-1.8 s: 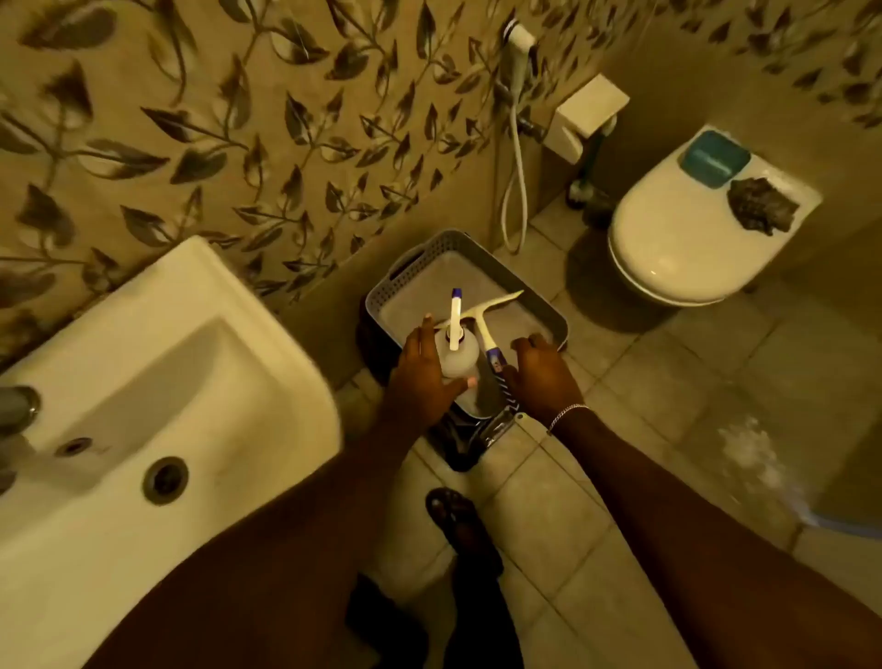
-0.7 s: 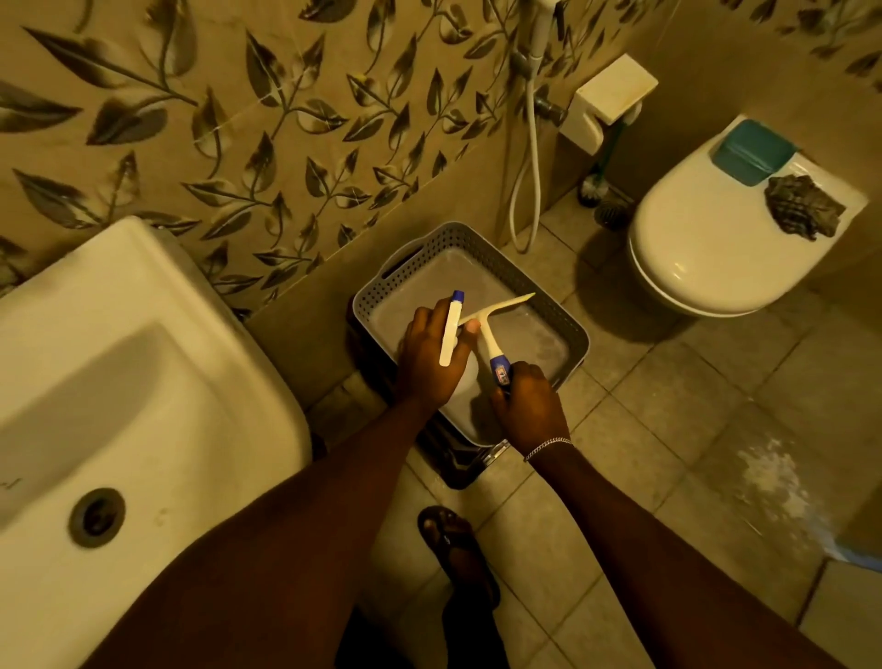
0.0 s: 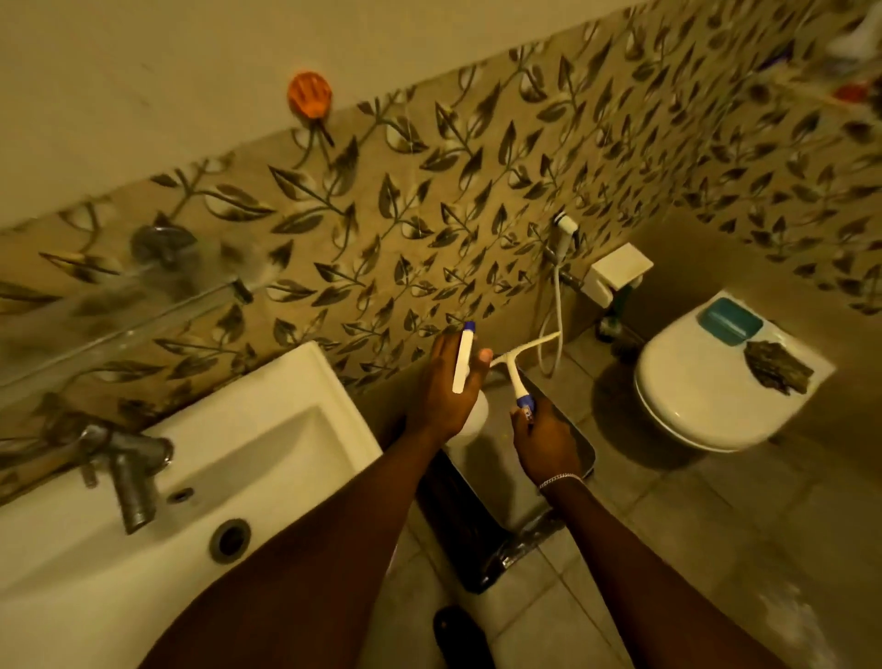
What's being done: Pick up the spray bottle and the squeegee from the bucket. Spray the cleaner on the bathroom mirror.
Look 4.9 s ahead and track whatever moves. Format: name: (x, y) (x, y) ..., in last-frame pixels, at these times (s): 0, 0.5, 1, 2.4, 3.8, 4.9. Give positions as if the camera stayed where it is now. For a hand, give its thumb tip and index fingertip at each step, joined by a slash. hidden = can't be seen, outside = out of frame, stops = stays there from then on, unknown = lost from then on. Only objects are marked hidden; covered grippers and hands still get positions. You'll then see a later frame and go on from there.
white spray bottle with blue nozzle: (466, 396) (349, 303) outside hidden hidden outside
white squeegee with blue handle: (518, 383) (463, 281) (328, 108) hidden hidden hidden
left hand: (487, 350)/(473, 343) (372, 196)/(356, 199) outside unknown
right hand: (519, 405)/(527, 407) (463, 316)/(472, 315) (327, 178)/(350, 206) unknown

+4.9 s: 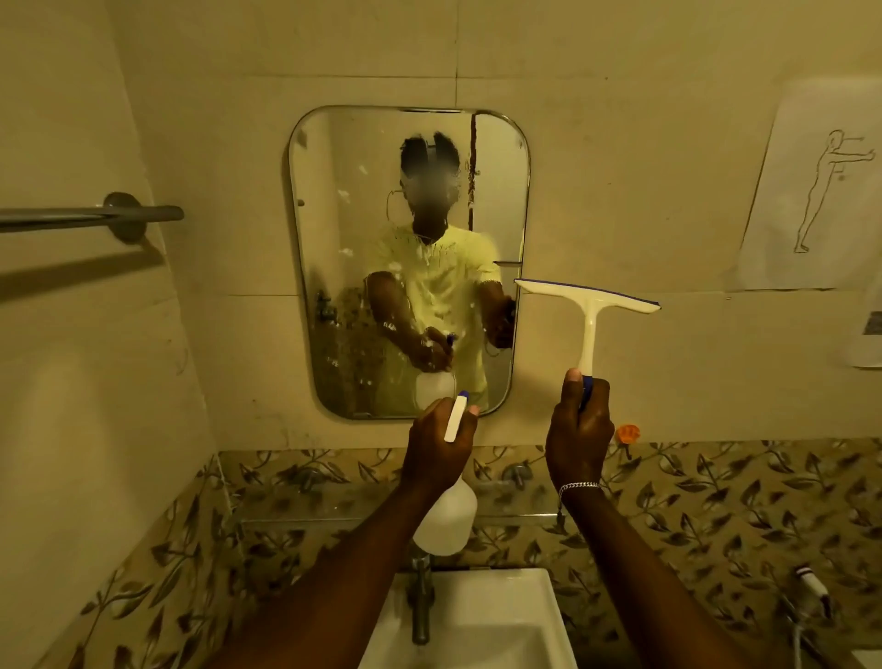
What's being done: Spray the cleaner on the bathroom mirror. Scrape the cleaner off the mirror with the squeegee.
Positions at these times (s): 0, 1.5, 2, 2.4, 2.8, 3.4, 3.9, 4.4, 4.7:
white spray bottle with blue nozzle: (446, 492) (309, 495) (253, 453) (256, 443) (267, 436) (268, 428) (272, 439) (273, 441) (266, 446)
white squeegee with blue handle: (588, 342) (435, 275) (338, 147) (336, 145) (339, 146) (341, 157) (343, 274) (354, 370) (355, 420)
left hand: (470, 405)/(462, 421) (324, 411)/(321, 417) (269, 370)/(268, 376) (275, 364)/(272, 369) (286, 358)/(282, 356) (285, 351)/(282, 356) (288, 365)/(284, 367) (291, 369)/(286, 367) (281, 373)/(279, 375)
right hand: (578, 376)/(571, 392) (432, 316)/(430, 313) (330, 176)/(349, 182) (333, 173)/(347, 182) (336, 177)/(355, 181) (335, 192)/(357, 193) (337, 308)/(350, 302) (346, 406)/(350, 410) (344, 457)/(347, 461)

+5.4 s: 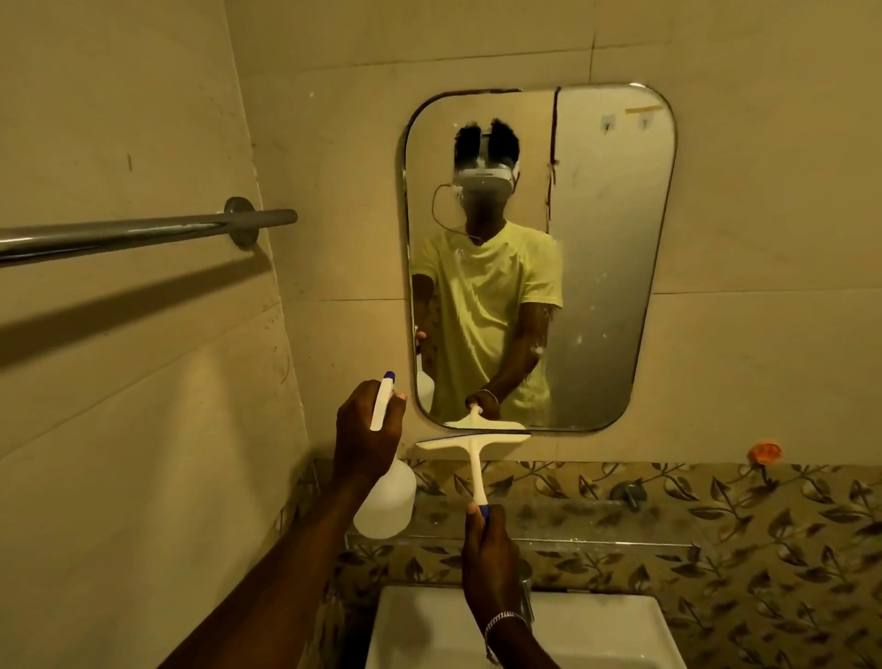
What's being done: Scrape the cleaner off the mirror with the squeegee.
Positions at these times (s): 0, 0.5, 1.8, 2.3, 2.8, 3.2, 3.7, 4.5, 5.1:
white spray bottle with blue nozzle: (386, 470) (418, 463) (438, 466) (436, 473) (439, 486) (445, 493) (462, 484) stops
white squeegee with blue handle: (477, 476) (566, 276) (568, 360) (565, 440) (571, 492) (612, 375) (666, 118) (621, 413) (608, 469)
left hand: (401, 391)/(394, 395) (432, 383)/(429, 386) (455, 389)/(450, 386) (452, 396)/(445, 389) (455, 407)/(450, 410) (459, 411)/(454, 413) (478, 403)/(474, 407) (479, 400)/(472, 397) (481, 399)/(473, 396)
right hand: (472, 510)/(472, 516) (563, 316)/(556, 330) (564, 395)/(562, 411) (560, 478)/(558, 487) (567, 524)/(562, 532) (611, 414)/(605, 428) (671, 149)/(659, 178) (617, 447)/(612, 462) (608, 503)/(602, 510)

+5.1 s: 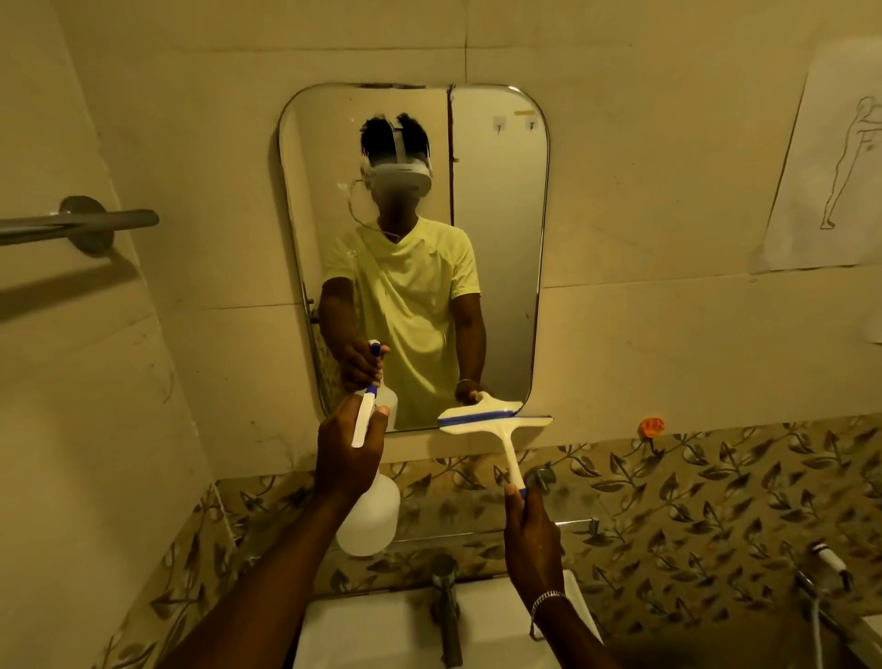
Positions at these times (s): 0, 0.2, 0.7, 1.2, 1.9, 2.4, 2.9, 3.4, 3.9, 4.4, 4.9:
white spray bottle with blue nozzle: (369, 488) (366, 448) (365, 353) (442, 364) (375, 460) (454, 457) (362, 531) (454, 505) (414, 511) (306, 486) (292, 483)
white squeegee with blue handle: (511, 459) (511, 467) (515, 418) (553, 420) (540, 443) (589, 455) (550, 470) (598, 469) (521, 353) (362, 146) (344, 132)
left hand: (382, 403)/(376, 400) (375, 364)/(369, 358) (374, 254)/(371, 258) (460, 267)/(457, 266) (392, 373)/(392, 382) (468, 374)/(466, 387) (374, 446)/(373, 463) (473, 423)/(470, 433) (426, 427)/(424, 438) (317, 394)/(320, 408) (303, 395)/(308, 400)
right hand: (511, 492)/(509, 499) (512, 503)/(510, 510) (514, 455)/(507, 474) (550, 453)/(537, 469) (539, 474)/(528, 485) (587, 484)/(574, 502) (550, 502)/(539, 520) (597, 499)/(581, 519) (520, 400)/(511, 411) (361, 168)/(373, 168) (342, 154)/(359, 167)

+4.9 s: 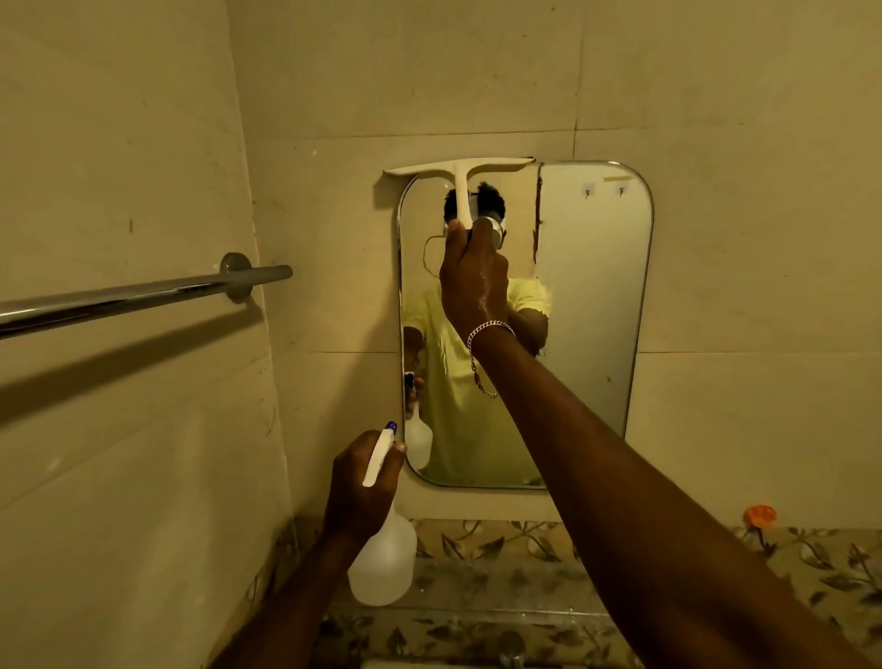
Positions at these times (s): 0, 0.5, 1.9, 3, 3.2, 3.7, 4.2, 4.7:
white spray bottle with blue nozzle: (382, 531) (384, 524) (387, 530) (379, 541) (383, 540) (389, 540) (389, 552) (384, 556)
white squeegee with blue handle: (463, 203) (453, 285) (481, 261) (473, 322) (485, 243) (496, 276) (503, 398) (479, 256)
left hand: (398, 442)/(400, 447) (399, 438)/(401, 440) (403, 445)/(402, 437) (395, 454)/(396, 456) (399, 452)/(400, 453) (405, 456)/(405, 458) (407, 465)/(407, 472) (401, 465)/(402, 467)
right hand: (461, 222)/(470, 232) (451, 317)/(458, 310) (482, 289)/(487, 290) (470, 357)/(472, 354) (487, 273)/(494, 272) (494, 307)/(503, 304) (499, 430)/(500, 431) (481, 288)/(487, 291)

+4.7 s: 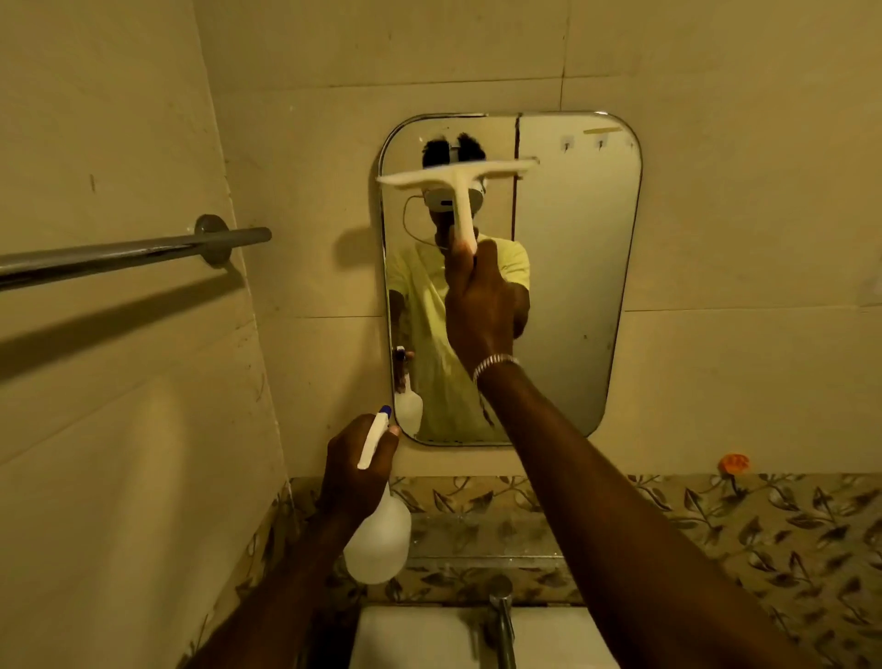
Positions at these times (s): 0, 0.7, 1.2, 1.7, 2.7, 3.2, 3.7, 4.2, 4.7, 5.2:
white spray bottle with blue nozzle: (376, 510) (372, 515) (360, 533) (388, 520) (402, 514) (402, 519) (408, 505) (422, 494) (418, 496) (424, 508)
white squeegee with blue handle: (463, 214) (451, 395) (461, 486) (530, 205) (517, 354) (512, 470) (531, 492) (592, 199) (598, 195) (578, 395)
left hand: (390, 425)/(391, 428) (387, 437)/(386, 441) (373, 453)/(373, 456) (401, 439)/(403, 437) (416, 439)/(417, 439) (416, 441)/(416, 447) (420, 423)/(421, 428) (432, 416)/(431, 415) (430, 418)/(429, 418) (436, 430)/(434, 434)
right hand: (466, 247)/(472, 251) (445, 430)/(448, 436) (456, 519)/(455, 527) (529, 233)/(522, 250) (513, 389)/(519, 381) (506, 504)/(510, 499) (531, 514)/(525, 528) (591, 227)/(582, 254) (596, 225)/(587, 252) (575, 425)/(569, 432)

